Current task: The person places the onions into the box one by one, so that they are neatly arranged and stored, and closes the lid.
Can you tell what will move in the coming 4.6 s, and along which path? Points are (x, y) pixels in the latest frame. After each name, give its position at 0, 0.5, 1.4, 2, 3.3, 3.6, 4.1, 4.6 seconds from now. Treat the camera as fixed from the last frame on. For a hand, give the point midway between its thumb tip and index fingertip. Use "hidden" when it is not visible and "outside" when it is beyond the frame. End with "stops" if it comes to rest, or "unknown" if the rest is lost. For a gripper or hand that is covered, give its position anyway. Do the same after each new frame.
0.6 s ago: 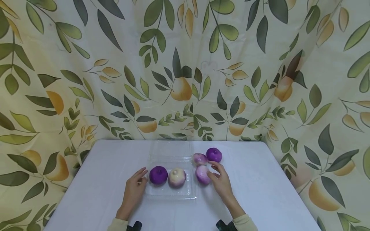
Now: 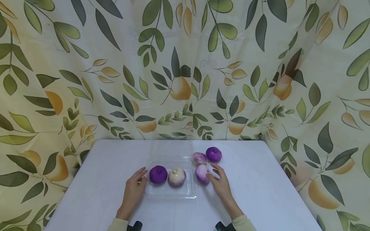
right hand: (215, 168) (213, 170) (212, 172) (213, 173) (217, 170) (216, 169) (213, 170) (208, 171)

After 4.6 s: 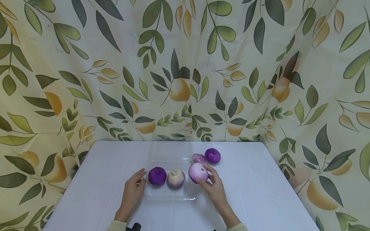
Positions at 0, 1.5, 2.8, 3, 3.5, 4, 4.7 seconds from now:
large pale lilac onion: (198, 173) (182, 177) (171, 181) (170, 181) (167, 182) (162, 183) (159, 186)
right hand: (207, 172) (191, 176) (180, 179) (178, 179) (174, 180) (170, 181) (165, 184)

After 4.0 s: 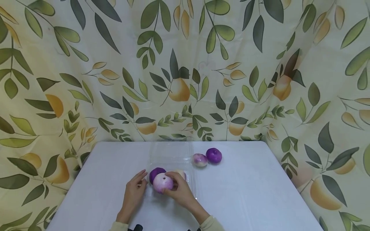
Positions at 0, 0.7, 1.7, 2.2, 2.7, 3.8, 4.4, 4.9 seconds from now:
large pale lilac onion: (163, 184) (160, 186) (159, 186) (159, 186) (159, 185) (158, 187) stops

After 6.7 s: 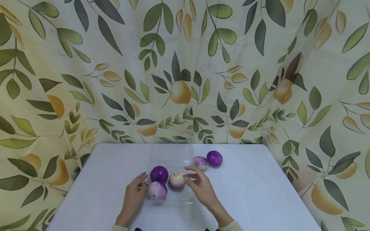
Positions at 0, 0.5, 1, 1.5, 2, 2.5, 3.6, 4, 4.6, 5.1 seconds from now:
right hand: (191, 173) (200, 169) (209, 165) (216, 163) (221, 163) (227, 163) (224, 156) (223, 156) (224, 156) (226, 157)

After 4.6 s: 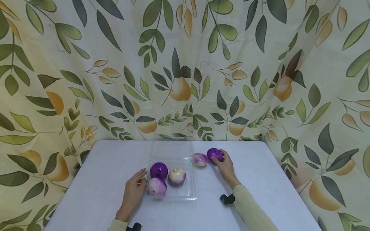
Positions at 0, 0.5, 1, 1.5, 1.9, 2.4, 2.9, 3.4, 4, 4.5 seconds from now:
dark purple onion: (214, 156) (217, 157) (219, 158) (220, 156) (221, 155) (219, 155) (216, 155) (214, 156) (206, 159) (201, 164)
right hand: (223, 154) (226, 154) (228, 155) (229, 153) (230, 153) (229, 153) (226, 152) (224, 153) (216, 157) (211, 161)

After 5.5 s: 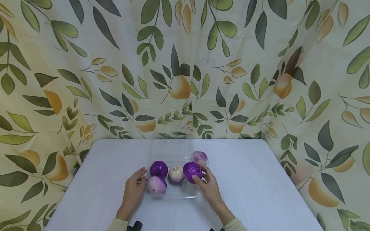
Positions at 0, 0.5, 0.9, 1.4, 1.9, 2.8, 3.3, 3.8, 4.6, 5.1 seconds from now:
dark purple onion: (193, 172) (190, 175) (187, 176) (184, 179) (182, 181) (182, 183) stops
right hand: (202, 170) (199, 172) (195, 175) (191, 177) (188, 181) (187, 184) stops

